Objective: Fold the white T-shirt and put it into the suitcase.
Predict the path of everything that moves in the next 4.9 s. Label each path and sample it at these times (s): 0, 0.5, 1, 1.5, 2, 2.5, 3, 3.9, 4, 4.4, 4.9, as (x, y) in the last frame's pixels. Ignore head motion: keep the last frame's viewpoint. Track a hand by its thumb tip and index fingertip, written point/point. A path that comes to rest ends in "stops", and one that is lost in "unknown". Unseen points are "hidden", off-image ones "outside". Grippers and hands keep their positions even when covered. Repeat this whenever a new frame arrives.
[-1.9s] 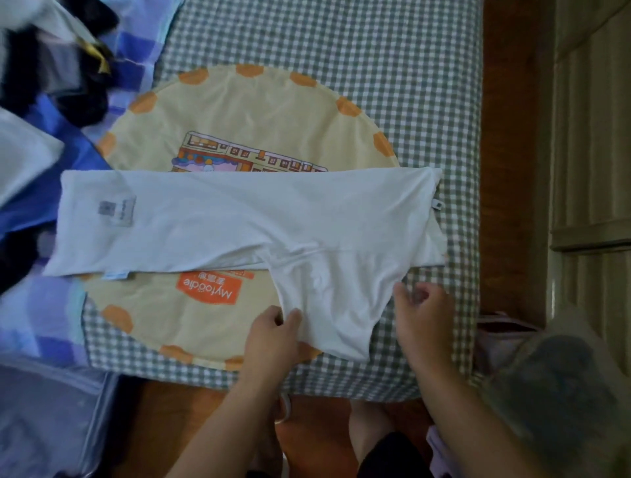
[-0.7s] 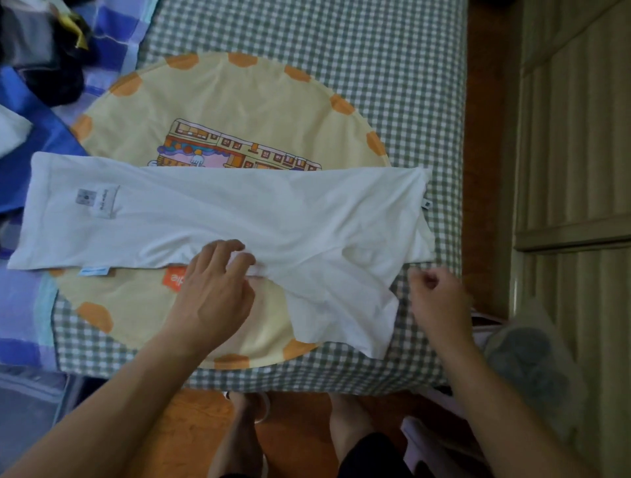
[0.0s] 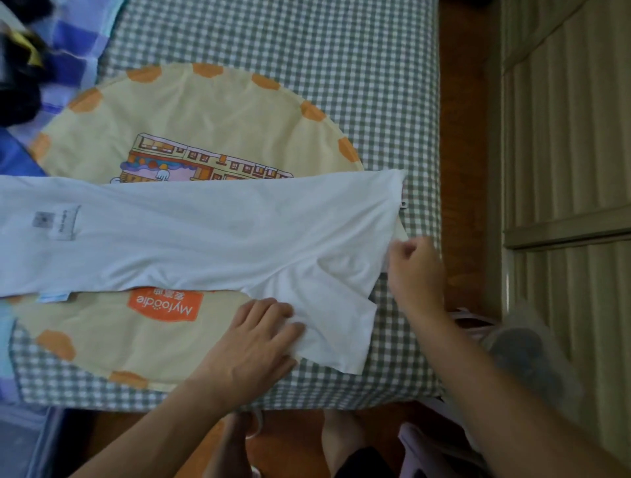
white T-shirt with grey patch: (202, 235) (205, 235) (233, 231) (205, 235) (213, 237) (196, 233) (196, 225) (167, 229) (165, 231) (181, 228) (170, 229)
left hand: (292, 362)/(295, 329) (287, 356)/(293, 339) outside outside outside (227, 309)/(255, 279) (223, 242)/(235, 253) (220, 203)/(224, 225) (229, 209)/(223, 222) (223, 241)/(226, 232) (229, 202)/(230, 201)
right hand: (402, 237)/(399, 246) (393, 259)/(391, 266) (234, 277)/(244, 237) (230, 283)/(231, 250) (252, 188)/(265, 183) (375, 274)/(353, 248) (365, 244)/(360, 253) (332, 179)/(329, 195) (331, 183)/(336, 187) (365, 229)/(366, 242) (332, 198)/(338, 191)

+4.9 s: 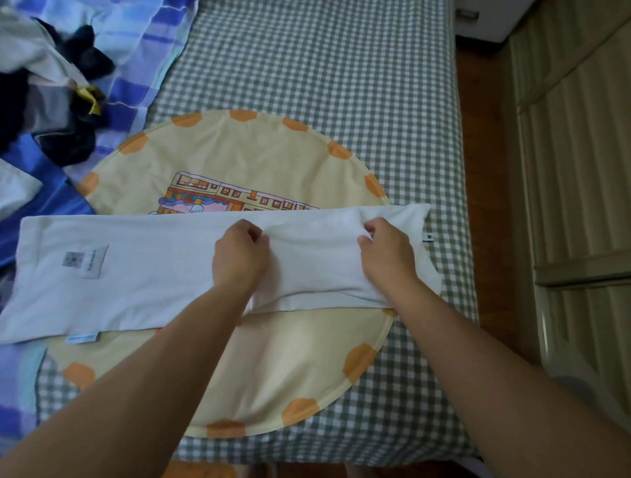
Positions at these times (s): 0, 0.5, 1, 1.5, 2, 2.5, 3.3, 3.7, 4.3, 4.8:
white T-shirt with grey patch: (202, 261) (229, 258) (256, 261) (244, 264) (182, 269) (197, 271) (204, 262) (209, 263) stops
left hand: (259, 236)/(260, 235) (254, 305)/(240, 295) (198, 325)/(201, 283) (350, 298)/(343, 256) (101, 329)/(95, 298) (72, 275)/(31, 281) (200, 285)/(187, 252) stops
right hand: (361, 232)/(366, 225) (399, 239)/(421, 242) (364, 256)/(379, 229) (407, 241)/(418, 234) (250, 251)/(258, 225) (230, 269)/(238, 234) (292, 246)/(304, 233) (324, 224)/(331, 202) (275, 238)/(289, 206) (319, 298)/(304, 267)

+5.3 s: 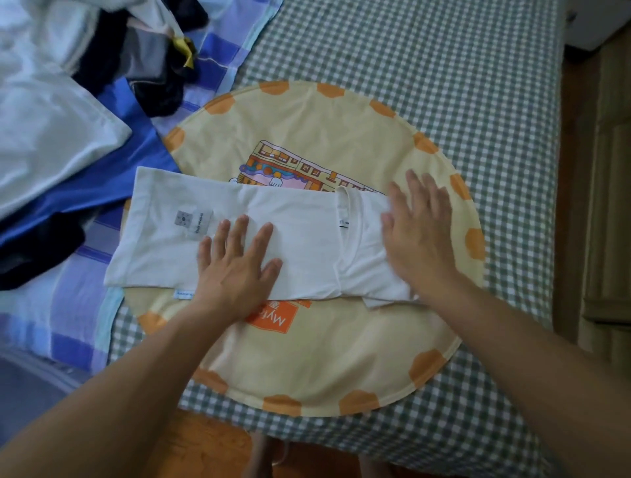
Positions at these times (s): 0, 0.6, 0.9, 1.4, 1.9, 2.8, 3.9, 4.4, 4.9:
white T-shirt with grey patch: (286, 241) (286, 243) (287, 244) (334, 243) (336, 245) (272, 235) (282, 240) (296, 261) (301, 277)
left hand: (273, 255)/(265, 221) (149, 233)/(119, 233) (157, 236)/(134, 245) (312, 257)/(304, 215) (322, 257)/(319, 217) (233, 236)/(248, 174) (228, 261)/(222, 235) (247, 290)/(229, 290) (271, 276)/(273, 236)
right hand: (384, 215)/(394, 188) (344, 245)/(359, 213) (344, 244)/(358, 212) (361, 253)/(368, 219) (404, 249)/(416, 245) (301, 266)/(304, 245) (294, 189)/(313, 192) (259, 222)/(252, 190) (349, 233)/(357, 197)

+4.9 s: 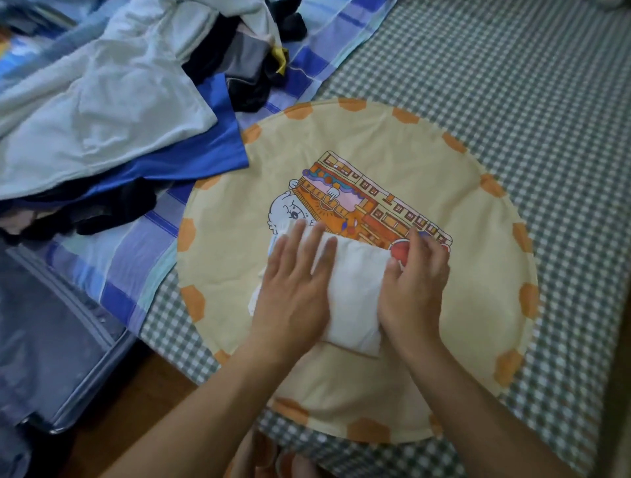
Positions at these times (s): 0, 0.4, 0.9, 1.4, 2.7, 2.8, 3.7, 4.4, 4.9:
white T-shirt with grey patch: (340, 289) (333, 284) (118, 413) outside outside outside outside outside outside
grey zippered suitcase divider flap: (35, 340) (35, 340) (35, 340) (35, 340) (35, 340) (35, 340) outside (69, 299) (70, 325)
left hand: (312, 280)/(322, 242) (304, 268)/(290, 235) (76, 436)/(81, 385) outside outside outside outside outside outside
right hand: (397, 258)/(413, 225) (357, 288)/(376, 263) (159, 411)/(138, 384) (37, 407)/(2, 401) outside outside outside (33, 221)/(40, 217) (97, 274)/(106, 272)

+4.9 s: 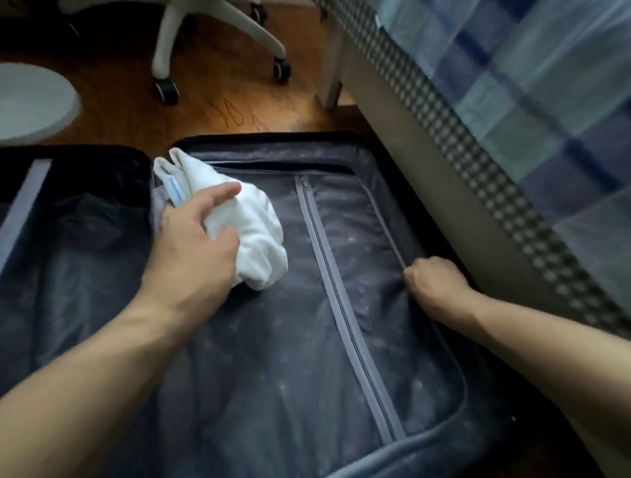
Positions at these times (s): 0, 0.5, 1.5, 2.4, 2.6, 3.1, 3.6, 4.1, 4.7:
white T-shirt with grey patch: (235, 219) hidden outside outside outside hidden hidden (218, 475) (270, 436)
grey zippered suitcase divider flap: (301, 320) (296, 350) (308, 358) (257, 465) (274, 364) (113, 364) outside outside outside
right hand: (417, 278)/(414, 281) (407, 466)/(405, 444) (489, 416)/(486, 416) (371, 401)/(372, 381) (385, 392)/(376, 365) (143, 431)/(144, 349) outside (316, 425)/(279, 353) (310, 407)/(309, 376)

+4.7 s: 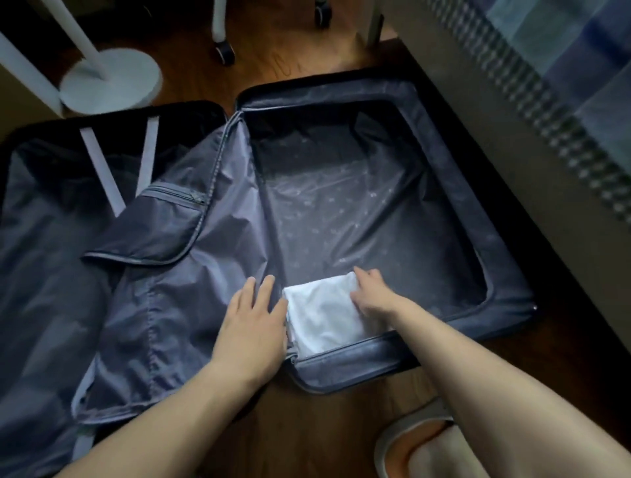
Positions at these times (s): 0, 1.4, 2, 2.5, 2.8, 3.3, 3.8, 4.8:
left hand: (271, 350)/(274, 316) outside unknown

